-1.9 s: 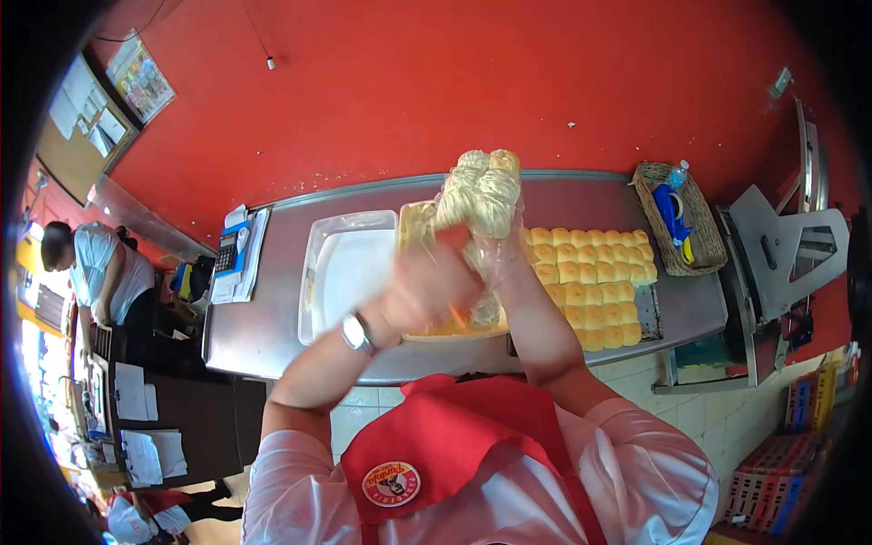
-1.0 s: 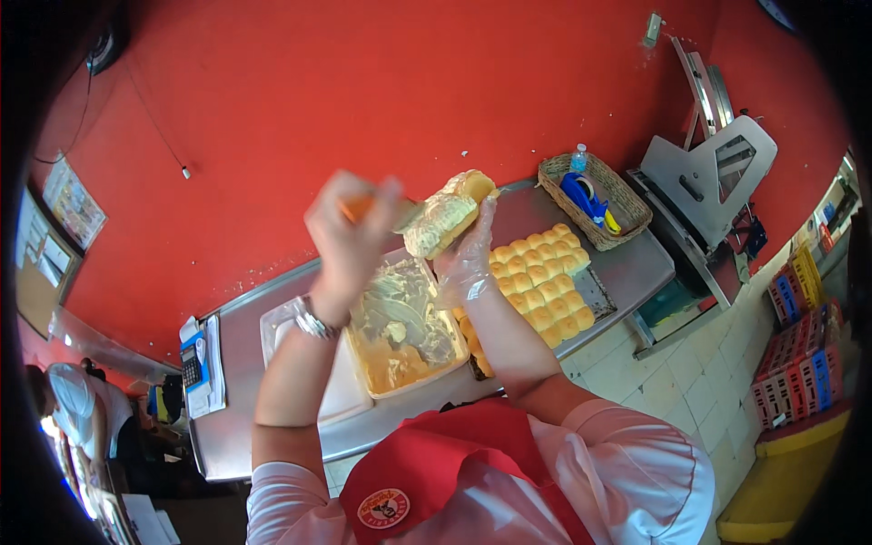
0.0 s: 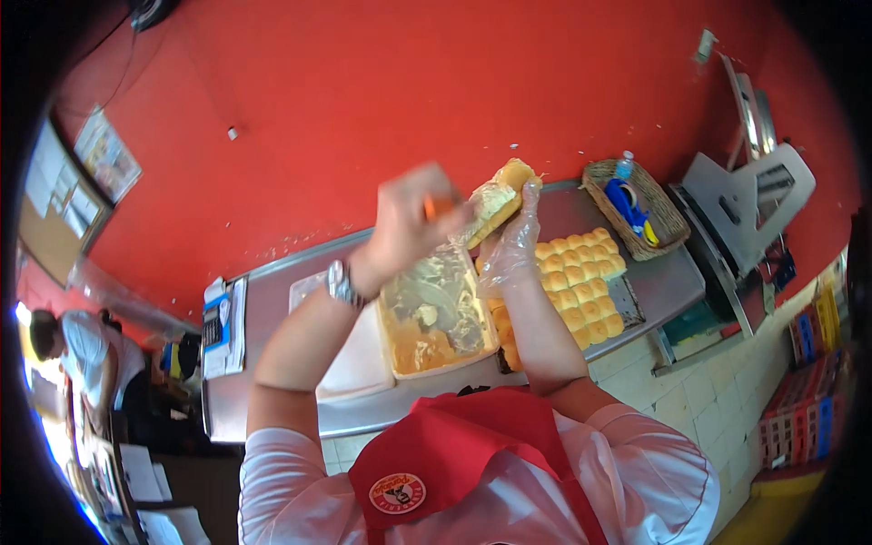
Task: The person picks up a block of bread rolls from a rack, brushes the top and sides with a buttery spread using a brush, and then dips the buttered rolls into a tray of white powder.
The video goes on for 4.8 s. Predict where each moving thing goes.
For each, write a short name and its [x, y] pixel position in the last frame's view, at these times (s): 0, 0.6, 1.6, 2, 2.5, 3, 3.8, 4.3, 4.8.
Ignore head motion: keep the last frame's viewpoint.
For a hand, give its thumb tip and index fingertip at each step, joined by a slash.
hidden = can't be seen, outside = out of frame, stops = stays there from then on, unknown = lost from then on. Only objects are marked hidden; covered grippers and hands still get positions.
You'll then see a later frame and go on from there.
buttered block of bread rolls: [495, 203] [464, 210] [480, 278] [652, 271] [726, 267] [743, 226] [745, 212] [755, 222] [759, 230]
pastry brush with orange handle: [444, 211] [408, 367] stops
knife with yellow handle: [649, 232] [649, 232] [649, 232] [649, 232] [624, 215] [707, 213] [712, 236] [721, 251] [725, 254]
left hand: [465, 203]/[450, 210] [403, 386]/[415, 367] [320, 360]/[316, 346] [544, 245]/[549, 227] [635, 236]/[632, 234] [702, 229]/[707, 202] [708, 261]/[716, 236] [709, 269]/[728, 255] [711, 272]/[732, 258]
right hand: [535, 184]/[508, 179] [513, 200]/[486, 188] [504, 249]/[487, 251] [677, 262]/[660, 251] [741, 264]/[729, 251] [759, 240]/[749, 219] [766, 230]/[748, 206] [779, 241]/[759, 214] [782, 251]/[765, 222]

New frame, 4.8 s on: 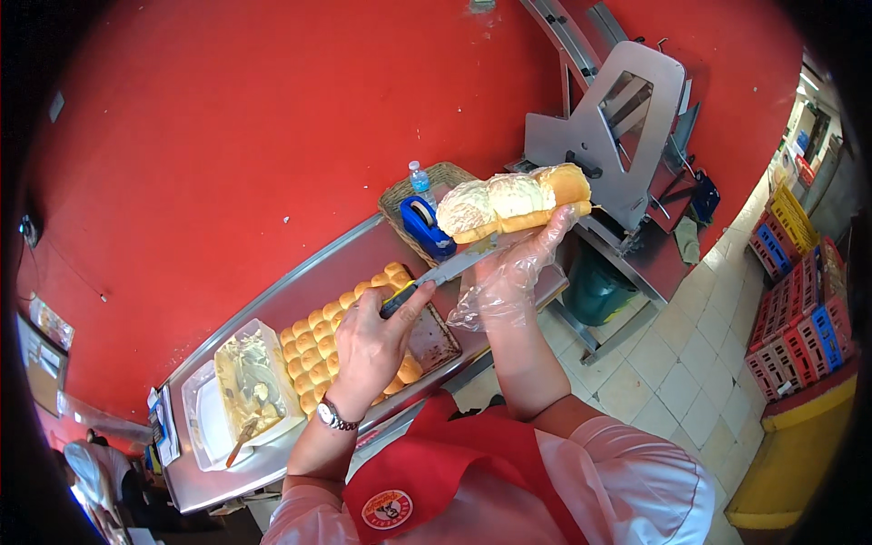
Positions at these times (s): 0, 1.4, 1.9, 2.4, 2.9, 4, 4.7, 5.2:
buttered block of bread rolls: [514, 203] [580, 213] [580, 206] [582, 204] [559, 192] [563, 159] [586, 158] [586, 158]
knife with yellow handle: [429, 279] [479, 268] [482, 272] [475, 267] [447, 277] [474, 225] [508, 207] [501, 201]
left hand: [407, 315]/[428, 286] [451, 301]/[469, 272] [458, 307]/[477, 275] [452, 305]/[467, 276] [427, 307]/[439, 279] [466, 251]/[448, 235] [497, 230]/[484, 209] [509, 221]/[493, 203]
right hand: [577, 215]/[540, 179] [636, 235]/[610, 194] [633, 227]/[606, 186] [638, 232]/[615, 184] [622, 212]/[597, 166] [611, 166]/[588, 144] [627, 165]/[606, 147] [623, 162]/[619, 155]

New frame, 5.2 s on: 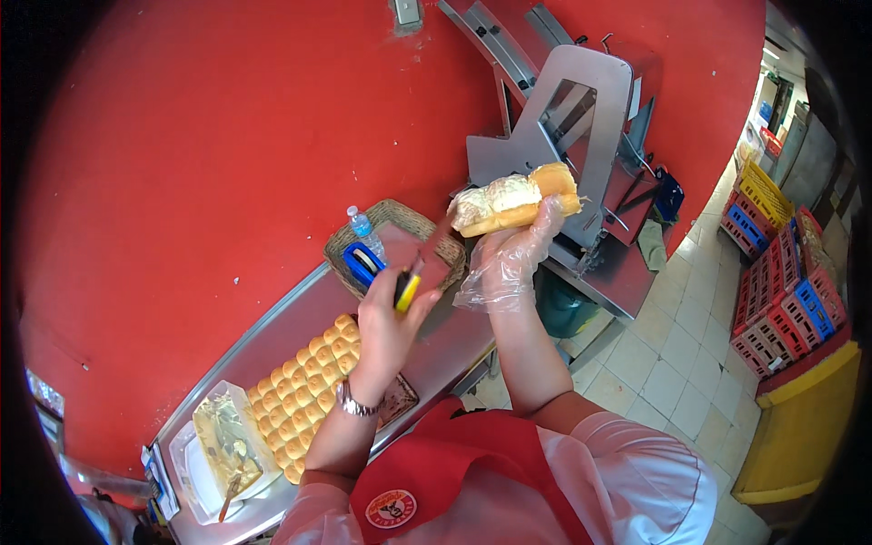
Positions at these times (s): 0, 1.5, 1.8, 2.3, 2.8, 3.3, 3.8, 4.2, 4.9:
buttered block of bread rolls: [514, 200] [560, 202] [612, 207] [495, 191] [285, 358] [210, 428] [210, 419] [215, 416] [191, 434]
pastry brush with orange handle: [232, 493] [232, 493] [232, 493] [232, 493] [232, 493] [228, 495] [215, 451] [165, 451] [142, 395]
knife with yellow handle: [418, 267] [407, 264] [496, 281] [408, 284] stops
left hand: [428, 290]/[408, 271] [432, 291]/[430, 294] [500, 303]/[483, 305] [368, 319]/[372, 295] outside [237, 509]/[222, 495] [218, 450]/[212, 454] [154, 438]/[157, 446] [137, 391]/[139, 398]
right hand: [555, 202]/[556, 188] [600, 205]/[594, 192] [660, 216]/[640, 184] [537, 172]/[510, 163] [295, 336]/[275, 315] [205, 404]/[191, 409] [213, 392]/[196, 398] [222, 393]/[204, 396] [189, 409]/[176, 412]

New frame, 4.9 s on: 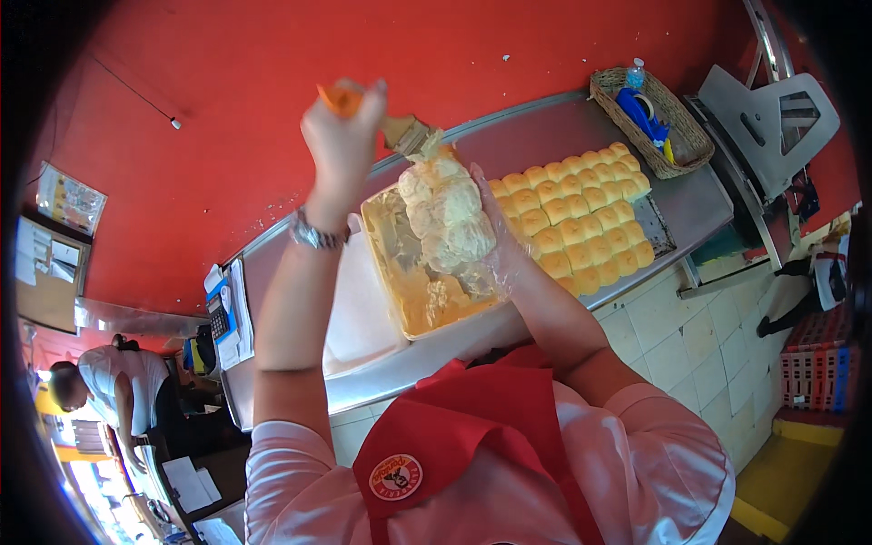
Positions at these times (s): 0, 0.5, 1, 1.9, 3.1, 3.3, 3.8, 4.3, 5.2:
buttered block of bread rolls: [446, 211] [454, 214] [472, 203] [476, 206] [455, 189] [453, 186] [455, 172] [454, 153] [436, 163]
pastry brush with orange handle: [377, 120] [362, 135] [352, 184] [364, 220] [391, 202] [466, 301] [460, 269] [382, 206] [290, 174]
left hand: [396, 99]/[382, 118] [358, 114]/[352, 138] [357, 176]/[357, 191] [359, 202]/[358, 214] [373, 175]/[369, 199] [466, 284]/[445, 286] [455, 262]/[434, 279] [323, 195]/[346, 207] [260, 170]/[274, 199]
right hand: [469, 167]/[429, 169] [478, 169]/[428, 179] [504, 160]/[460, 164] [502, 174]/[456, 175] [425, 176]/[416, 175] [431, 178]/[424, 169] [402, 182]/[408, 158] [420, 161]/[420, 138] [397, 164]/[391, 134]

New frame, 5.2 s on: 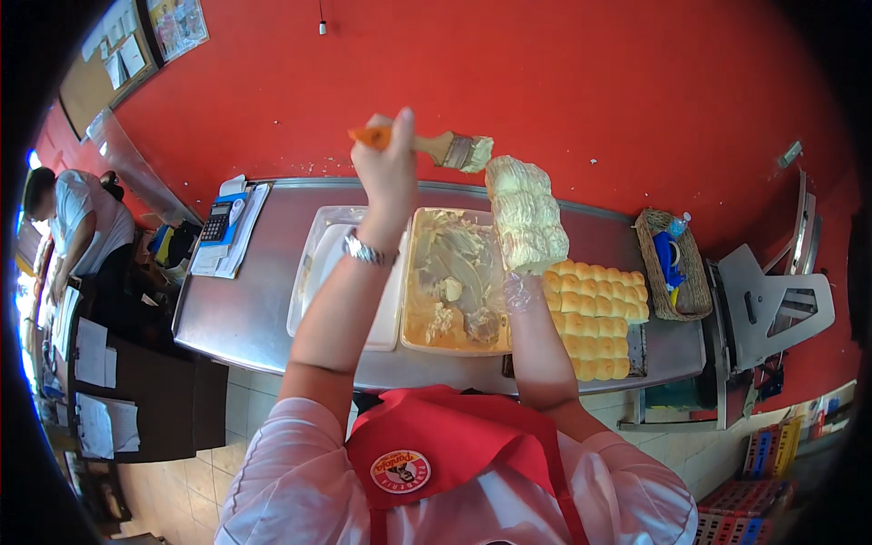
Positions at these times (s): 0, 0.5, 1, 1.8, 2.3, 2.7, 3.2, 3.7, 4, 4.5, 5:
buttered block of bread rolls: [526, 214] [528, 215] [532, 231] [510, 245] [551, 256] [514, 259] [489, 260] [439, 260] [425, 240] [376, 233] [332, 228]
pastry brush with orange handle: [424, 144] [418, 152] [483, 247] [487, 178] [453, 272] [449, 223] [453, 153] [384, 166] [421, 337] [343, 322] [270, 239]
left hand: [419, 124]/[412, 154] [407, 127]/[403, 149] [495, 226]/[476, 240] [505, 177]/[491, 187] [460, 274]/[449, 271] [463, 215]/[454, 220] [466, 133]/[456, 143] [394, 152]/[392, 167] [431, 331]/[430, 330] [348, 311]/[333, 323] [239, 208]/[249, 223]
right hand: [496, 196]/[507, 170] [515, 210]/[531, 177] [510, 217]/[514, 194] [537, 220]/[516, 202] [566, 235]/[559, 234] [538, 239]/[525, 237] [514, 241]/[486, 231] [468, 238]/[438, 234] [452, 216]/[415, 209] [393, 226]/[362, 214] [339, 213]/[320, 200]

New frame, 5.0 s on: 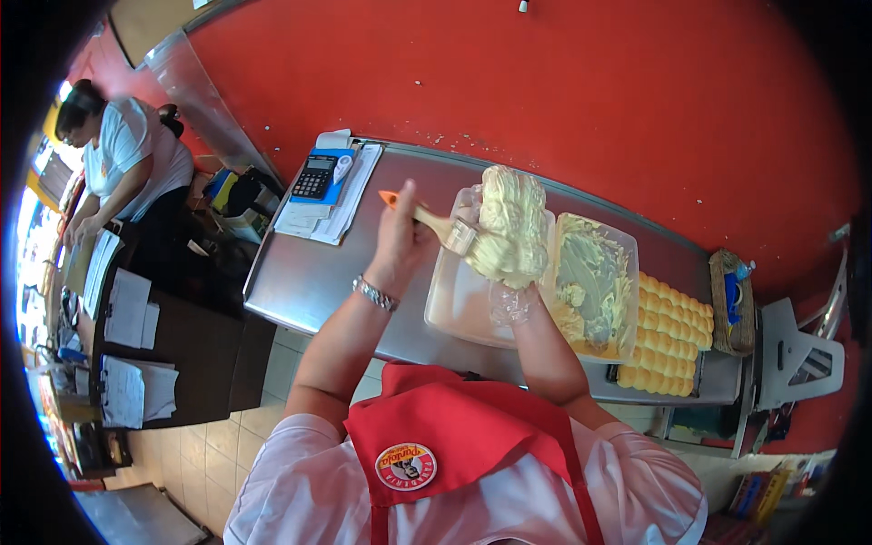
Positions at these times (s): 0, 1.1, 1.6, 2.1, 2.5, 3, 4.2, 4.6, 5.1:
buttered block of bread rolls: [512, 226] [490, 264] [491, 263] [467, 278] [468, 286] [505, 278] [490, 268] [484, 268] [482, 269]
pastry brush with orange handle: [436, 223] [323, 274] [312, 276] [309, 286] [309, 282] [315, 285] [320, 260] [325, 257] [284, 276]
left hand: [398, 179]/[407, 199] [319, 252]/[313, 267] [304, 257]/[300, 273] [297, 265]/[294, 281] [296, 260]/[293, 276] [302, 264]/[299, 279] [308, 241]/[306, 254] [319, 240]/[315, 253] [271, 262]/[272, 273]
right hand: [526, 213]/[499, 193] [479, 277]/[492, 247] [481, 272]/[488, 256] [463, 280]/[467, 273] [444, 289]/[447, 275] [515, 263]/[515, 256] [506, 278]/[506, 272] [475, 247]/[476, 250] [486, 276]/[482, 262]

